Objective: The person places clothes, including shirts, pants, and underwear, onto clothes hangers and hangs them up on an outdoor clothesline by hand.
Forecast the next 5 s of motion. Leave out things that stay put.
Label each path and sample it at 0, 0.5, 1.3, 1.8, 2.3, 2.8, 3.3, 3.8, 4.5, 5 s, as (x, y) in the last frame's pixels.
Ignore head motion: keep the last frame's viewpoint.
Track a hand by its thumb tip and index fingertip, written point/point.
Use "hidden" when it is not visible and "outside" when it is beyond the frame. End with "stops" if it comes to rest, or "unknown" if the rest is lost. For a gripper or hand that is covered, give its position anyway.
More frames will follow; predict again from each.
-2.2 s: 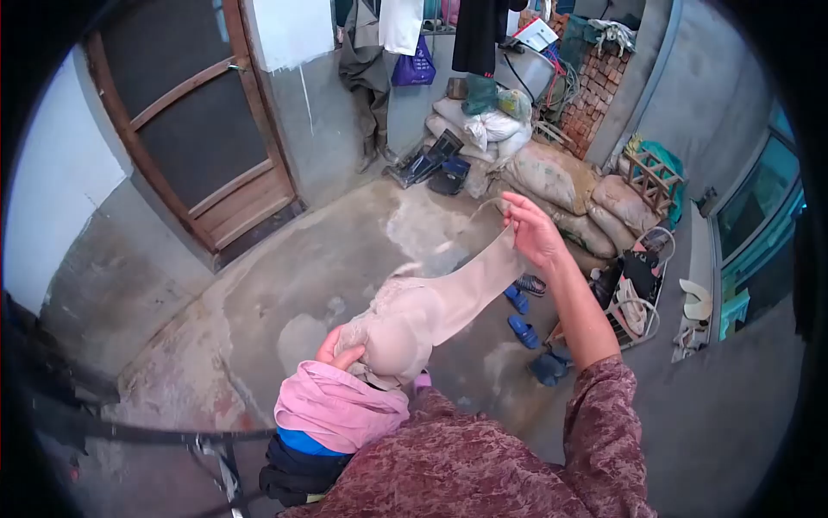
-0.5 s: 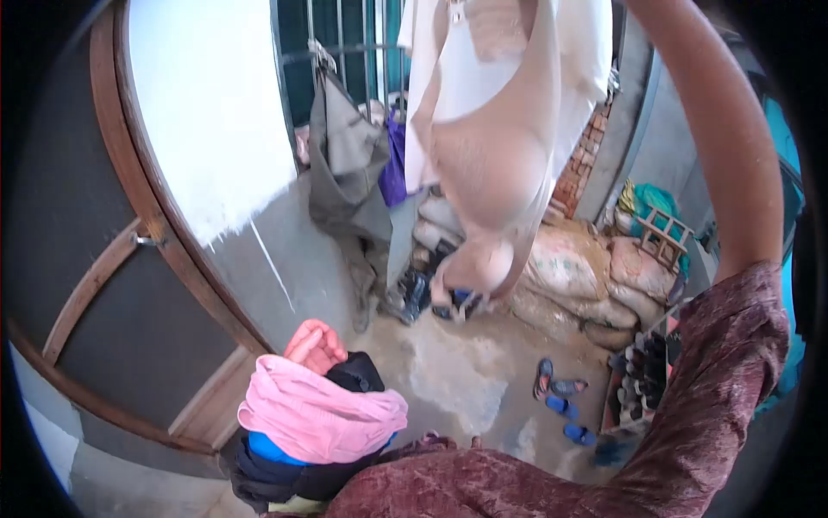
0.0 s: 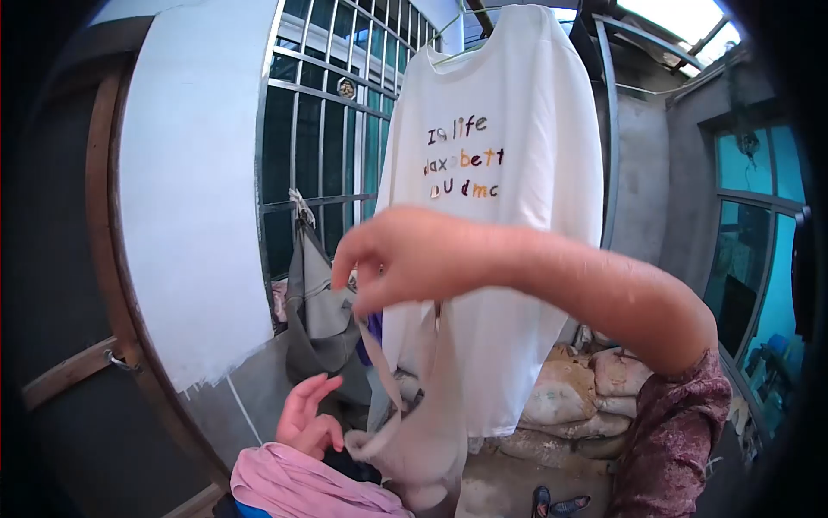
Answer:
beige bra: (424, 434) (422, 430) (385, 437) (380, 433) (388, 429) (413, 469) (452, 450) (470, 414) (473, 261) (401, 217)
white printed T-shirt: (492, 194) (492, 194) (502, 213) (488, 204) (463, 182) (434, 337) (493, 464) (505, 433) (518, 260) (500, 207)
light green hanger: (455, 54) (455, 54) (467, 40) (464, 36) (457, 29) (441, 212) (439, 393) (493, 316) (481, 80) (440, 14)
pink underwear: (308, 487) (270, 425) (258, 406) (264, 406) (271, 417) (337, 468) (422, 481) (445, 487) hidden hidden
bright blue underwear: (252, 512) (227, 422) (239, 381) (237, 387) (260, 399) (274, 427) (338, 426) (356, 436) (259, 432) (246, 441)
black garment: (352, 466) (323, 427) hidden hidden hidden (336, 434) (392, 421) (409, 428) (327, 443) (303, 443)
left hand: (323, 416)/(321, 384) (319, 359)/(333, 362) (318, 377)/(329, 367) (325, 386)/(336, 373) (365, 415)/(381, 402) (387, 400)/(403, 375) (430, 348)/(439, 333) (442, 357)/(448, 343) (339, 390)/(350, 390) (288, 393)/(296, 396)
right hand: (367, 311)/(354, 287) (352, 348)/(357, 332) (504, 14)/(517, 14) (496, 15)/(513, 18) (487, 20)/(503, 24) (496, 222)/(500, 220) (497, 393)/(497, 379) (558, 337)/(564, 329) (537, 92)/(545, 96) (481, 9)/(495, 12)

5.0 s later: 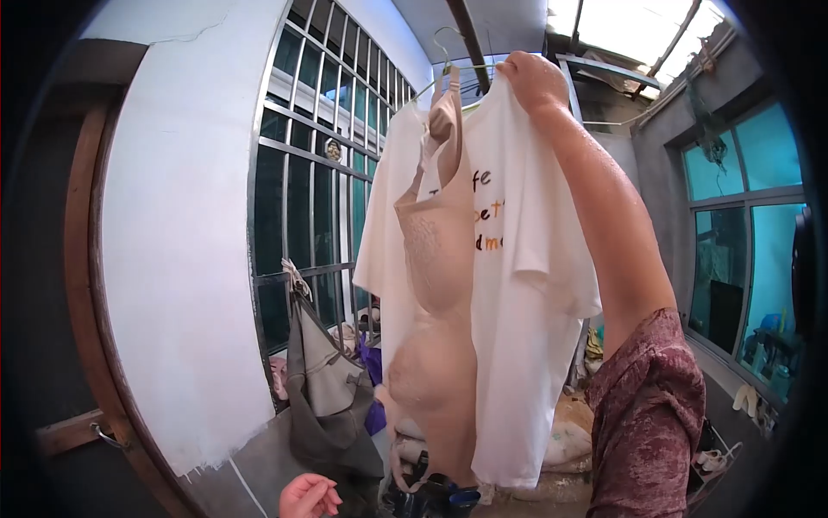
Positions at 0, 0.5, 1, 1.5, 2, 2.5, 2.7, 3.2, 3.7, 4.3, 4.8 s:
beige bra: (436, 291) (416, 300) (447, 450) stops
light green hanger: (453, 70) (471, 80) hidden hidden hidden hidden hidden hidden hidden hidden hidden
left hand: (318, 482)/(327, 485) (309, 480)/(319, 481) (355, 491)/(365, 495) outside unknown
right hand: (498, 66)/(509, 69) (511, 68)/(522, 68) (348, 197)/(352, 171) unknown

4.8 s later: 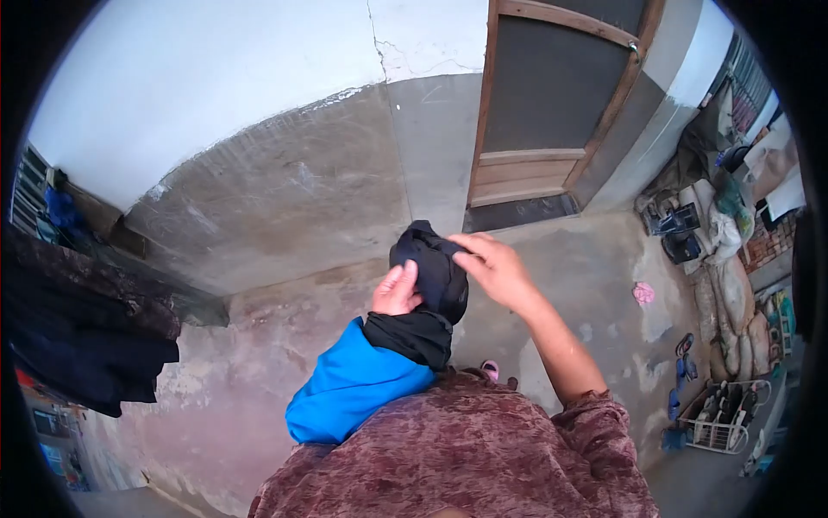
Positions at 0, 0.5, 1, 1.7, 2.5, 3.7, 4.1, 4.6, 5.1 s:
dark gray boxer briefs: (433, 269) (522, 319) (527, 309) (463, 280) (565, 301) (578, 267) (574, 273) (552, 292) (452, 299)
bright blue underwear: (349, 386) (409, 408) (414, 407) (414, 409) (394, 430) (402, 428) (396, 424) (382, 362) (375, 346)
black garment: (411, 337) (469, 364) (461, 356) (471, 362) (460, 381) (460, 369) (459, 365) (441, 347) (419, 332)
left hand: (407, 261)/(422, 259) (498, 294)/(516, 283) (465, 276)/(497, 273) (434, 283)/(486, 260) (486, 333)/(474, 311) (442, 301)/(438, 310) (452, 293)/(442, 287) (458, 287)/(465, 285) (447, 282)/(457, 281)
right hand: (462, 258)/(458, 238) (547, 252)/(549, 240) (578, 268)/(574, 260) (482, 333)/(481, 316) (657, 224)/(658, 201) (653, 204)/(646, 191) (656, 193)/(648, 179) (637, 227)/(629, 214) (723, 94)/(706, 84)

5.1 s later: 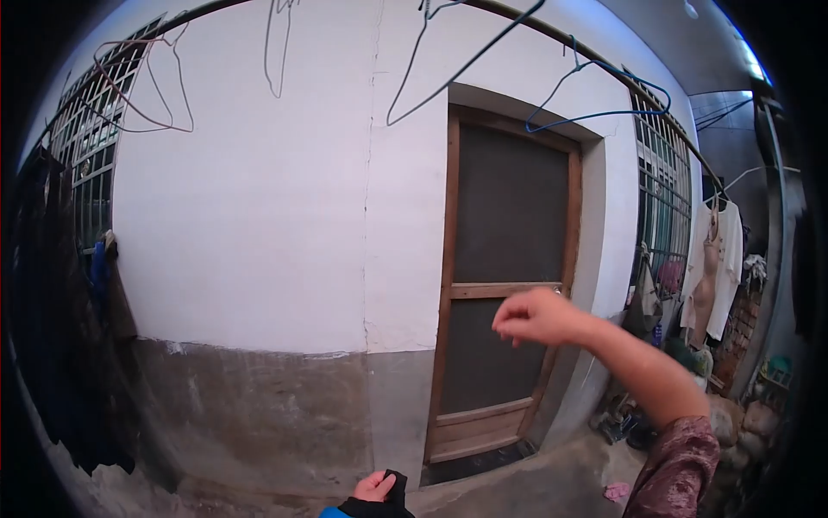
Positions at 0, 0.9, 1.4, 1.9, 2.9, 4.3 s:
dark gray boxer briefs: (395, 490) (350, 492) (323, 515) outside outside outside
bright blue underwear: (334, 513) (284, 508) outside outside outside outside
black garment: (369, 509) (320, 510) outside outside outside outside
blue wire hanger: (278, 41) (276, 52) hidden hidden outside outside
left hand: (391, 477)/(399, 478) (350, 485)/(359, 482) unknown
right hand: (503, 330)/(500, 329) outside unknown

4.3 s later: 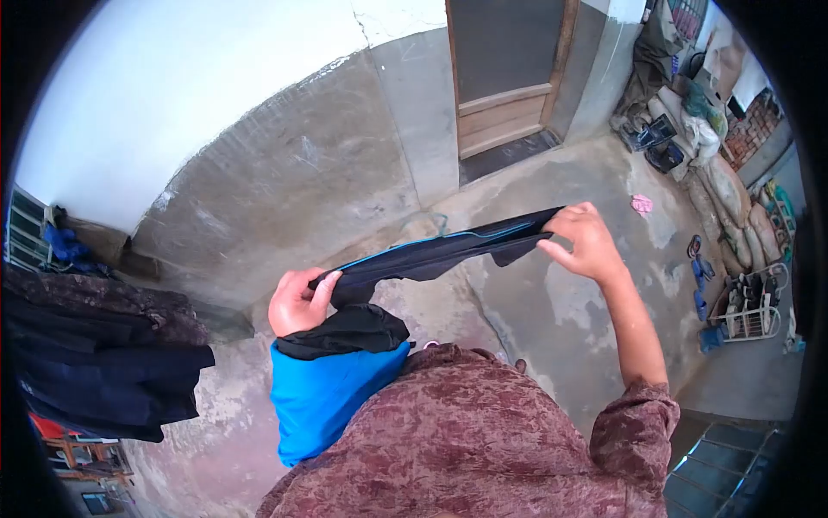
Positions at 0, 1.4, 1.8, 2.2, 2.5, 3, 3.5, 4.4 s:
bright blue underwear: (330, 395) (334, 352) (317, 333) (313, 351) (320, 390) (358, 356) (336, 351) (532, 257)
black garment: (347, 333) (375, 320) (359, 314) (356, 330) (364, 342) (438, 310) (497, 341) (349, 344)
left hand: (335, 276)/(324, 274) (359, 253)/(353, 244) (359, 254)/(357, 246) (355, 273)/(358, 267) (363, 275)/(368, 270) (478, 263)/(485, 259) (525, 288)/(533, 283) (411, 274)/(454, 279)

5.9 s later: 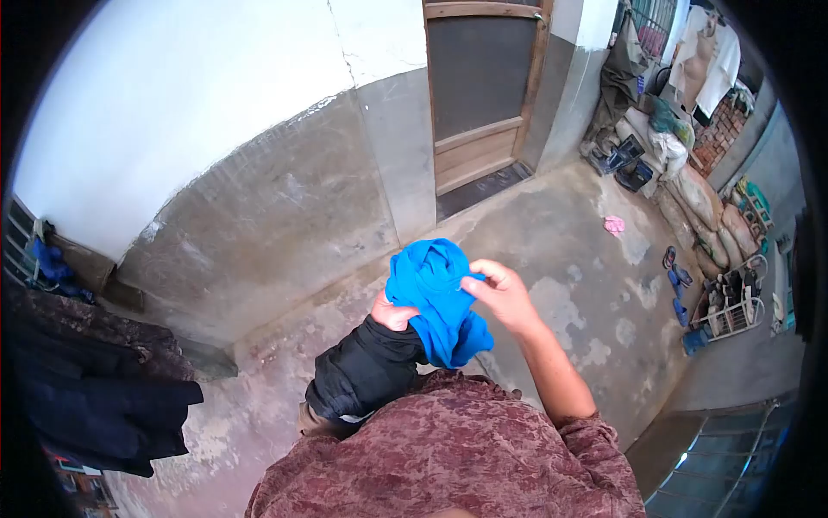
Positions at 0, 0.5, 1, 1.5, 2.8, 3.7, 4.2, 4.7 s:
bright blue underwear: (437, 298) (461, 286) (483, 277) (462, 272) (490, 225) (461, 241) (454, 246) (474, 261)
black garment: (362, 372) (349, 388) (360, 379) (367, 365) (406, 313) (428, 275) (419, 280) (421, 305)
left hand: (426, 301)/(430, 261) (424, 335)/(427, 311) (443, 311)/(448, 303) (449, 320)/(449, 309) (445, 233)/(442, 214) (441, 218)/(452, 218) (438, 233)/(442, 217) (438, 239)/(438, 225)
right hand: (465, 282)/(458, 267) (562, 221)/(552, 224) (538, 225)/(526, 248) (507, 241)/(502, 250) (510, 171)/(514, 180) (636, 11)/(629, 13) unknown

